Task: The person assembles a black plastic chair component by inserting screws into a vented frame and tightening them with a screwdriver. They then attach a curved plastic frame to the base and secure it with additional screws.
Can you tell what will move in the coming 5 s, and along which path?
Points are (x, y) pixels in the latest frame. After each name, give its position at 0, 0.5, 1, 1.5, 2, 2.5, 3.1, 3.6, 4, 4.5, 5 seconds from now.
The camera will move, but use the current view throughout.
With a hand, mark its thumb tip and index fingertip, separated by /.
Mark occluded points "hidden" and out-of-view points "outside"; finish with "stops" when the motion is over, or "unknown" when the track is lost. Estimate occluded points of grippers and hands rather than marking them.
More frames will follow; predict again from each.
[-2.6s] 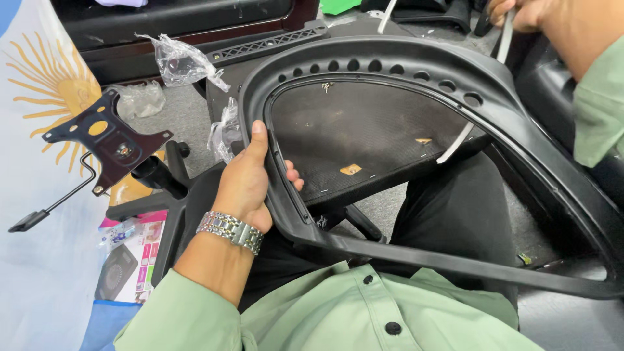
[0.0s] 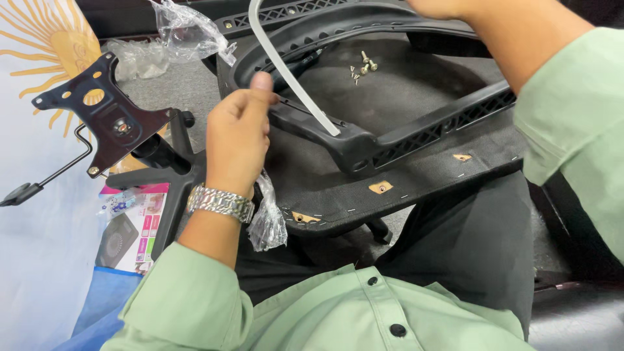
black plastic vented armrest frame: (375, 78) (365, 79) (381, 92) (384, 96) (382, 96) (383, 95) (387, 92) stops
curved silver trim strip: hidden (299, 12) (317, 42) (333, 42) (336, 43) (339, 42) (343, 38) (343, 39) (349, 32) (353, 35) (352, 38)
left hand: (265, 85)/(270, 106) (311, 121)/(311, 121) (321, 122)/(298, 128) (325, 134)/(296, 132) (298, 131)/(297, 131) (293, 126)/(287, 128) (270, 102)/(277, 96) (250, 89)/(237, 68) (268, 76)/(244, 77) (266, 76)/(278, 64) (278, 77)/(280, 71)

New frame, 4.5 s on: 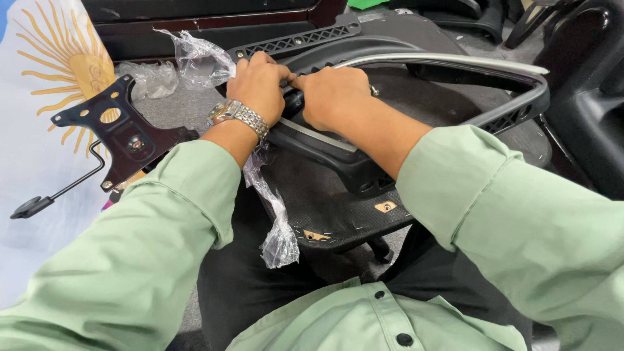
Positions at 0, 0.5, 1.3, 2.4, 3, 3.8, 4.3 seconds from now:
black plastic vented armrest frame: (395, 109) (393, 110) (387, 114) (383, 115) (378, 112) (377, 118) (380, 116)
curved silver trim strip: (361, 59) (360, 62) (360, 65) (326, 71) (342, 64) (349, 63) (355, 65)
left hand: (281, 93)/(292, 83) (292, 94)/(293, 89) (333, 75)/(340, 63) (373, 83)/(414, 52) (403, 80)/(427, 56) (400, 103)/(455, 65) (411, 105)/(460, 58)
right hand: (314, 106)/(295, 81) (330, 103)/(311, 73) (385, 87)/(375, 59) (491, 72)/(476, 63) (496, 89)/(494, 73) (529, 95)/(528, 91) (556, 75)/(539, 78)

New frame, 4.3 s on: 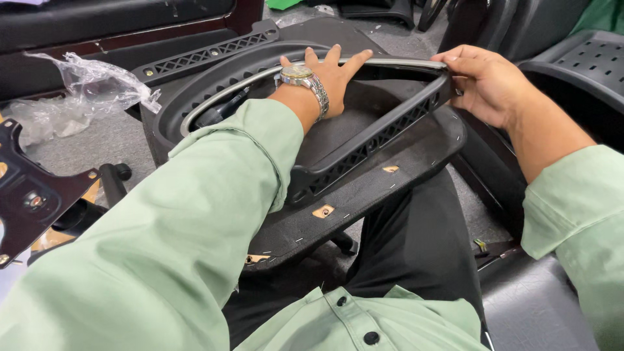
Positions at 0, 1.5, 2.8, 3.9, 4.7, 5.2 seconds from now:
curved silver trim strip: (271, 71) (284, 66) (287, 62) (284, 57) (286, 63) (286, 62)
left hand: (333, 102)/(367, 52) (360, 64)/(362, 64) (370, 63)/(372, 56) (369, 66)/(374, 59) (373, 93)/(404, 54) (366, 87)/(400, 54)
right hand: (448, 57)/(436, 61) (402, 60)/(406, 68) (396, 61)/(401, 56) (397, 65)/(393, 58) (436, 60)/(413, 56) (422, 59)/(411, 55)

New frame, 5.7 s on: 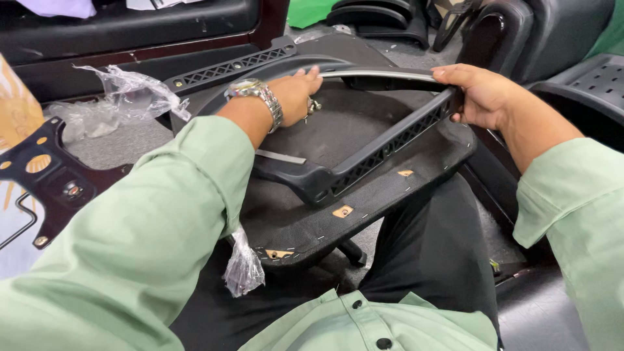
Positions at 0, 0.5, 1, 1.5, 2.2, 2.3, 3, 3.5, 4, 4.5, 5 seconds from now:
black plastic vented armrest frame: (327, 125) (324, 123) (327, 126) (324, 129) (319, 82) (334, 63) (368, 70) (293, 44) (304, 117) (298, 139) (303, 144)
curved silver trim strip: (327, 74) (289, 82) (294, 82) (290, 88) (286, 33) (270, 18) (277, 33) hidden hidden hidden hidden
black-handled screwdriver: (237, 101) (237, 101) (237, 101) (237, 101) (237, 101) (237, 101) hidden hidden (188, 70) (210, 78) (222, 84)
left hand: (306, 102)/(321, 76) (259, 145)/(256, 104) (294, 163)/(285, 167) (299, 166)/(277, 177) (284, 133)/(255, 141) (282, 122)/(257, 133) (324, 127)/(308, 118) (234, 120)/(214, 125) (186, 96)/(183, 104) (211, 99)/(198, 111) (217, 117)/(199, 115)
right hand: (438, 73)/(431, 75) (431, 72)/(432, 79) (432, 75)/(428, 76) (436, 75)/(433, 81) (413, 76)/(402, 73) (436, 60)/(410, 60) outside/(474, 27) (352, 130)/(358, 86) (332, 189)/(311, 160) (349, 188)/(334, 167) (346, 106)/(324, 105)

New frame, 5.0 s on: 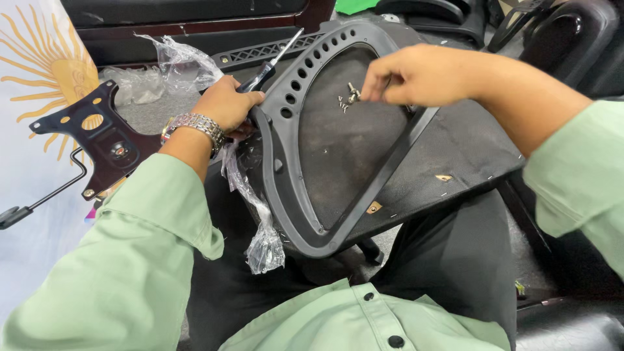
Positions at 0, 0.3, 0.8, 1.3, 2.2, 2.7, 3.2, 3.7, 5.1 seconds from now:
black-handled screwdriver: (268, 66) (275, 43) (399, 58) (466, 36) (426, 64) (419, 52) (413, 36) (404, 33) (355, 58)
small metal screw: hidden hidden hidden hidden hidden (338, 92) (324, 66) (315, 68) (301, 104)
left hand: (259, 98)/(242, 95) (271, 72)/(244, 65) (342, 96)/(330, 89) (330, 102)/(334, 101) (330, 106)/(324, 107) (340, 85)/(343, 87) (320, 64)/(322, 65) (310, 63)/(314, 66) (282, 113)/(292, 100)
right hand: (392, 100)/(369, 96) (349, 70)/(346, 46) (393, 70)/(388, 52) (449, 11)/(442, 25) (426, 34)/(439, 32) (429, 23)/(437, 24) (448, 4)/(433, 17) (434, 13)/(427, 16) (358, 38)/(380, 18)

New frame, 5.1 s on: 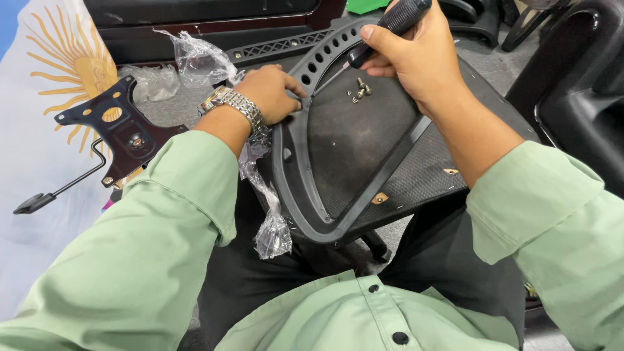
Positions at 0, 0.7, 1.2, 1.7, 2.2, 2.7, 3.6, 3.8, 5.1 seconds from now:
black-handled screwdriver: (365, 49) (343, 50) (340, 47) (335, 49) stops
left hand: (293, 107)/(303, 95) (303, 112)/(296, 107) (301, 118)/(305, 102) (302, 106)/(299, 99) (297, 103)/(299, 100) (297, 106)/(302, 105) (301, 105)/(297, 104) (302, 112)/(298, 96) (302, 107)/(303, 103)
right hand: (368, 30)/(390, 10) (335, 37)/(360, 12) (331, 35)/(355, 3) (324, 36)/(350, 13) (322, 36)/(344, 12) (322, 37)/(342, 10) (321, 40)/(343, 16) stops

